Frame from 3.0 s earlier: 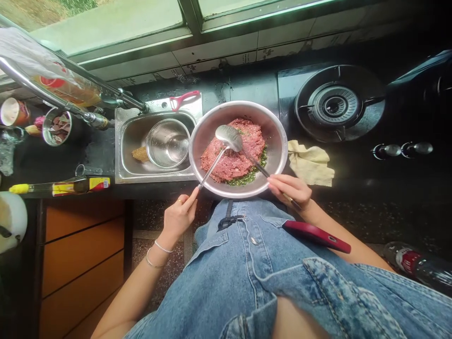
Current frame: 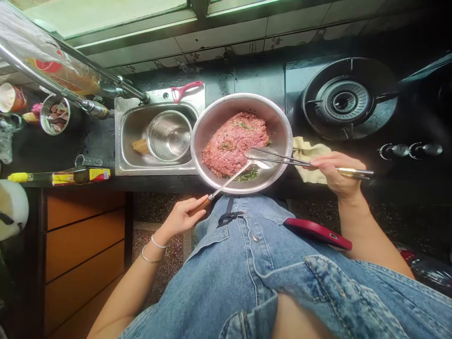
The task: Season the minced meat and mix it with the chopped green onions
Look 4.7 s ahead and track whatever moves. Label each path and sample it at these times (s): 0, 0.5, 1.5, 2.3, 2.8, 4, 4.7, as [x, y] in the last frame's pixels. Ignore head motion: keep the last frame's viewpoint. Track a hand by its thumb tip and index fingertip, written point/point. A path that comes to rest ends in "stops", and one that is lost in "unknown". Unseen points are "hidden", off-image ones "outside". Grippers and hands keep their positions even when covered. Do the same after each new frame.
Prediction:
metal spatula with wooden handle: [232, 179] [233, 181] [237, 186] [207, 176] [209, 190] [189, 194] [184, 190]
pair of black and gold chopsticks: [309, 164] [310, 160] [309, 158] [299, 141] [300, 149] [285, 113] [234, 144]
left hand: [204, 210]/[209, 196] [205, 212]/[210, 197] [205, 216]/[211, 201] [187, 200]/[200, 193] [188, 210]/[200, 206] [169, 212]/[186, 201] [170, 203]/[184, 197]
right hand: [315, 164]/[311, 166] [313, 159]/[309, 159] [307, 157]/[305, 158] [323, 133]/[315, 138] [306, 144]/[304, 146] [273, 101]/[281, 104] [222, 151]/[222, 130]

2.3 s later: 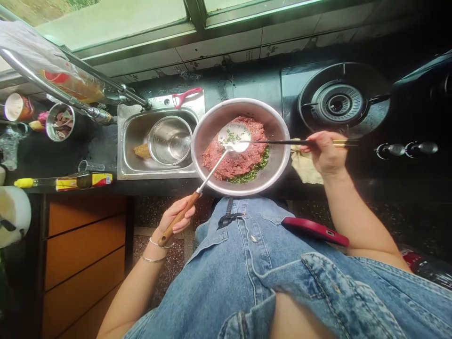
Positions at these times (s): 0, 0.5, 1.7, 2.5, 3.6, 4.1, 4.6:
metal spatula with wooden handle: [208, 178] [209, 192] [190, 196] [185, 192] hidden hidden hidden
pair of black and gold chopsticks: [297, 142] [298, 150] [281, 115] [232, 146] [279, 118] [277, 91] [276, 104]
left hand: [188, 202]/[200, 195] [188, 212]/[201, 208] [170, 213]/[186, 203] [171, 204]/[185, 198] unknown
right hand: [319, 134]/[312, 139] [304, 145]/[301, 147] [270, 105]/[277, 107] [221, 152]/[221, 133] [278, 99]/[285, 106] [283, 64]/[293, 77] [275, 88]/[283, 92]

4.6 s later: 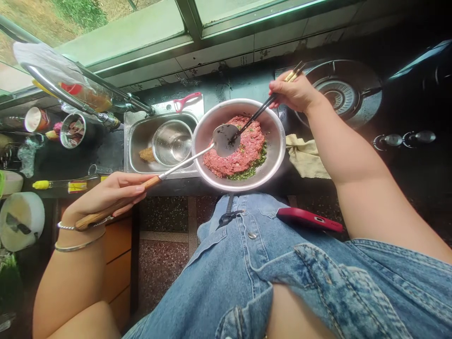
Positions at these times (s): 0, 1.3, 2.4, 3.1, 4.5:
metal spatula with wooden handle: hidden [176, 166] [186, 171] [198, 188] [198, 174]
pair of black and gold chopsticks: [268, 102] [268, 119] [270, 102] [271, 129] [267, 156]
right hand: [265, 87]/[273, 90] [268, 101]/[274, 106] [279, 87]/[284, 95] [279, 110]/[283, 116] [267, 165]/[264, 163]

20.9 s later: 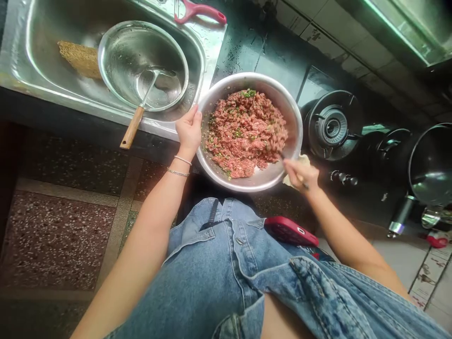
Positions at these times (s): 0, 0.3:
pair of black and gold chopsticks: [285, 161] [254, 137]
right hand: [280, 166]/[275, 162] [253, 153]/[247, 150]

